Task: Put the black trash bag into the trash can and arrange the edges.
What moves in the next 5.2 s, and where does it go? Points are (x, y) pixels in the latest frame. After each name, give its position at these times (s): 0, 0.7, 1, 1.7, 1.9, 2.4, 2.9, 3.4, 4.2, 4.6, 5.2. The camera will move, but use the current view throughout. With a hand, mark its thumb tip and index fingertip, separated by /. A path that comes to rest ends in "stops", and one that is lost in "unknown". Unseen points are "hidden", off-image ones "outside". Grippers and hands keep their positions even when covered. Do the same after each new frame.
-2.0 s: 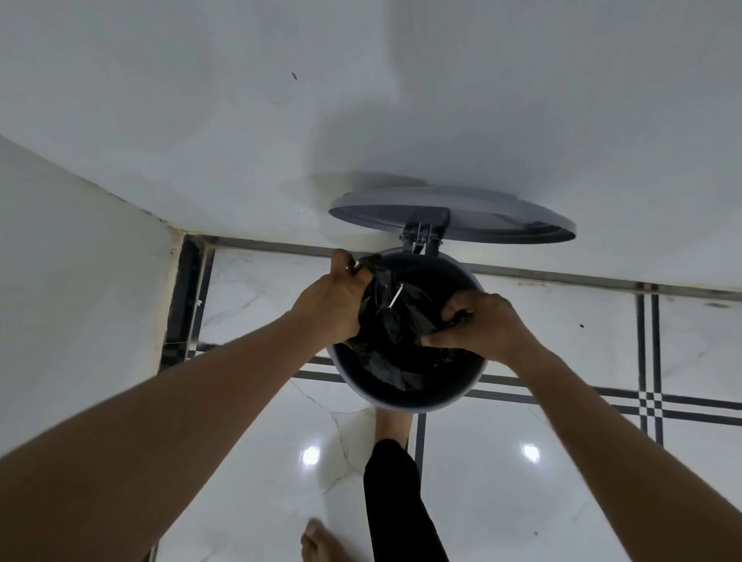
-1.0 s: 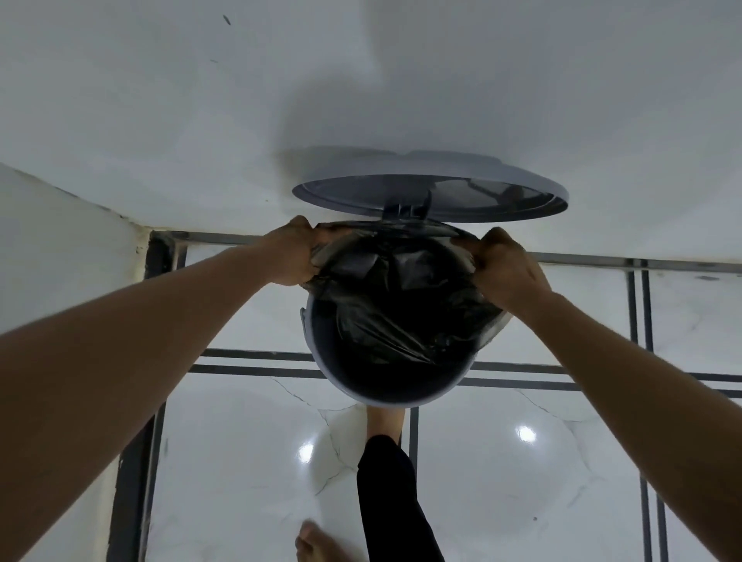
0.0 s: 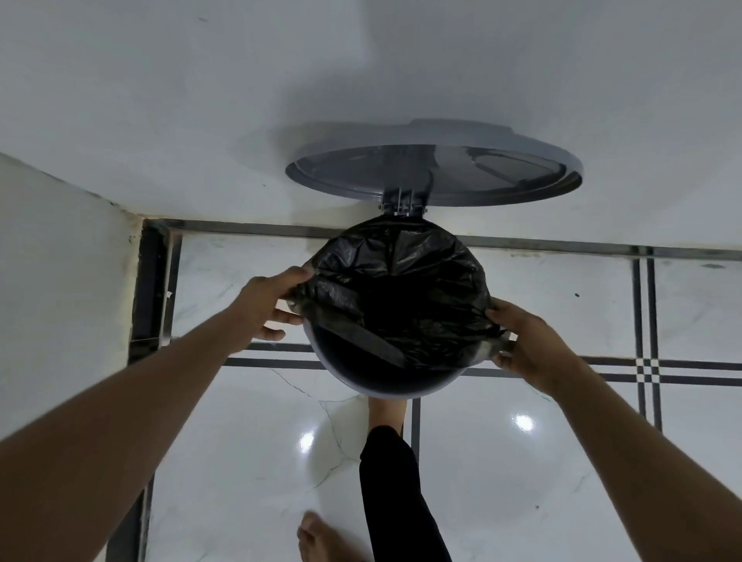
black trash bag: (397, 293) (396, 309) stops
left hand: (314, 279)/(307, 298) (350, 379)/(316, 311) (327, 373)/(312, 322) (300, 311)/(303, 318) (298, 312)/(287, 315) (306, 322)/(306, 327) (302, 324)/(305, 328) (302, 311)/(320, 318) (296, 314)/(317, 316) (290, 323)/(320, 324) (298, 309)/(313, 314)
right hand: (488, 319)/(474, 303) (465, 381)/(460, 355) (456, 378)/(459, 370) (484, 343)/(480, 329) (486, 338)/(476, 332) (490, 322)/(475, 333) (486, 328)/(474, 334) (493, 318)/(470, 330) (493, 317)/(463, 330) (491, 326)/(466, 337) (494, 317)/(478, 325)

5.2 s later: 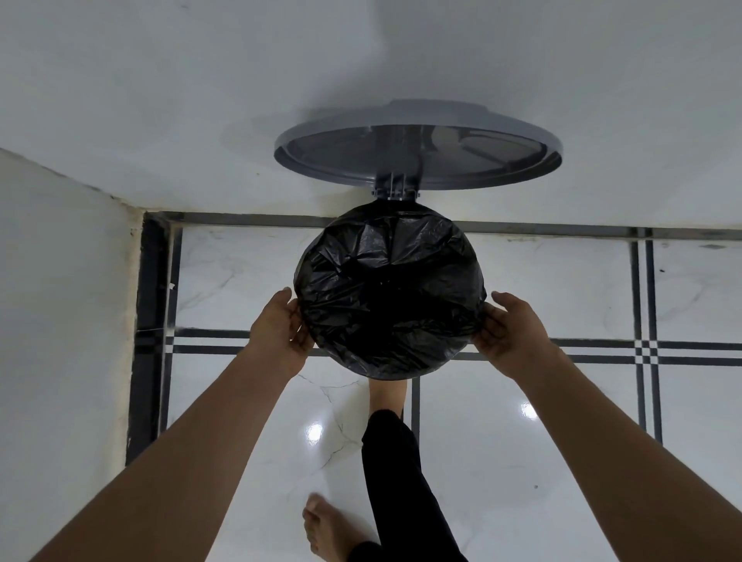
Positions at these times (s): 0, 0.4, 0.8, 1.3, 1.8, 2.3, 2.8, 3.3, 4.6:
left hand: (295, 294)/(309, 299) (292, 298)/(312, 301) (293, 292)/(316, 302) (355, 241)/(355, 219) (348, 204)/(350, 208) (321, 223)/(328, 238) (296, 280)/(298, 290) (299, 291)/(308, 303) (300, 302)/(309, 300)
right hand: (487, 299)/(472, 307) (486, 298)/(469, 312) (483, 293)/(455, 317) (430, 250)/(435, 221) (435, 203)/(429, 211) (432, 205)/(439, 228) (386, 304)/(384, 289) (379, 306)/(388, 299) (376, 309)/(383, 306)

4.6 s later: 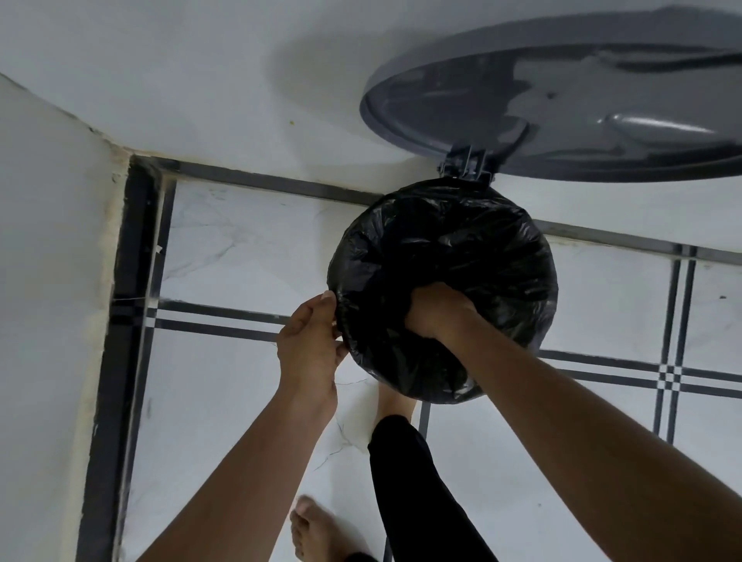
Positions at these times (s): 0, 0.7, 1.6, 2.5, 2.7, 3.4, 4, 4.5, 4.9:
left hand: (333, 296)/(343, 294) (336, 299)/(345, 301) (333, 312)/(336, 299) (334, 293)/(346, 296) (339, 290)/(350, 296) (425, 231)/(424, 200) (418, 174)/(392, 206) (409, 169)/(380, 214) (323, 215)/(324, 235)
right hand: (409, 308)/(414, 303) (418, 315)/(406, 309) (536, 349)/(534, 331) (562, 314)/(523, 327) (565, 316)/(527, 329) (509, 233)/(506, 202) (492, 189)/(491, 213) (500, 189)/(499, 205) (585, 230)/(574, 233)

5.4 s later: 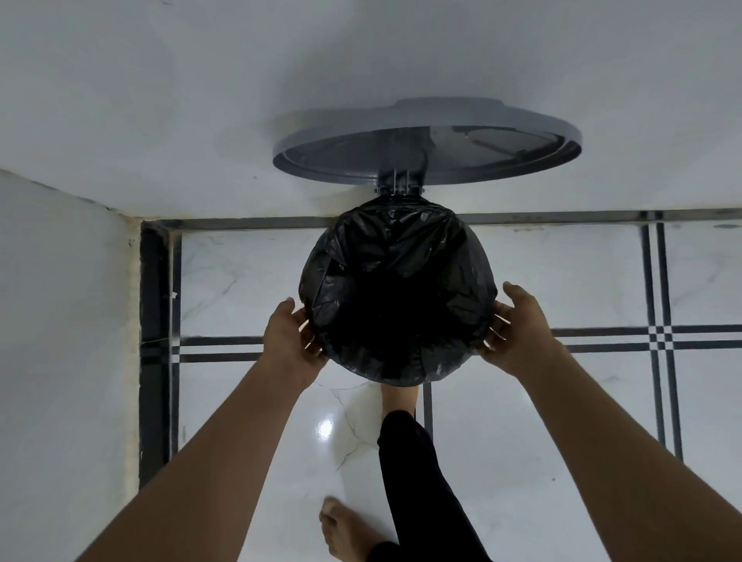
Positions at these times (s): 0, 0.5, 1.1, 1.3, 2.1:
black trash bag: (398, 291) (398, 291) (406, 316) (406, 316) hidden
gray hinged trash can lid: (427, 144) (427, 144) (452, 138) (444, 166) (411, 341)
left hand: (297, 302)/(322, 307) (292, 307)/(312, 314) (448, 146)/(418, 67) (447, 200)/(433, 131) (419, 394)/(405, 311)
right hand: (498, 288)/(477, 304) (500, 296)/(477, 314) (491, 106)/(504, 58) (479, 192)/(473, 139) (436, 373)/(463, 317)

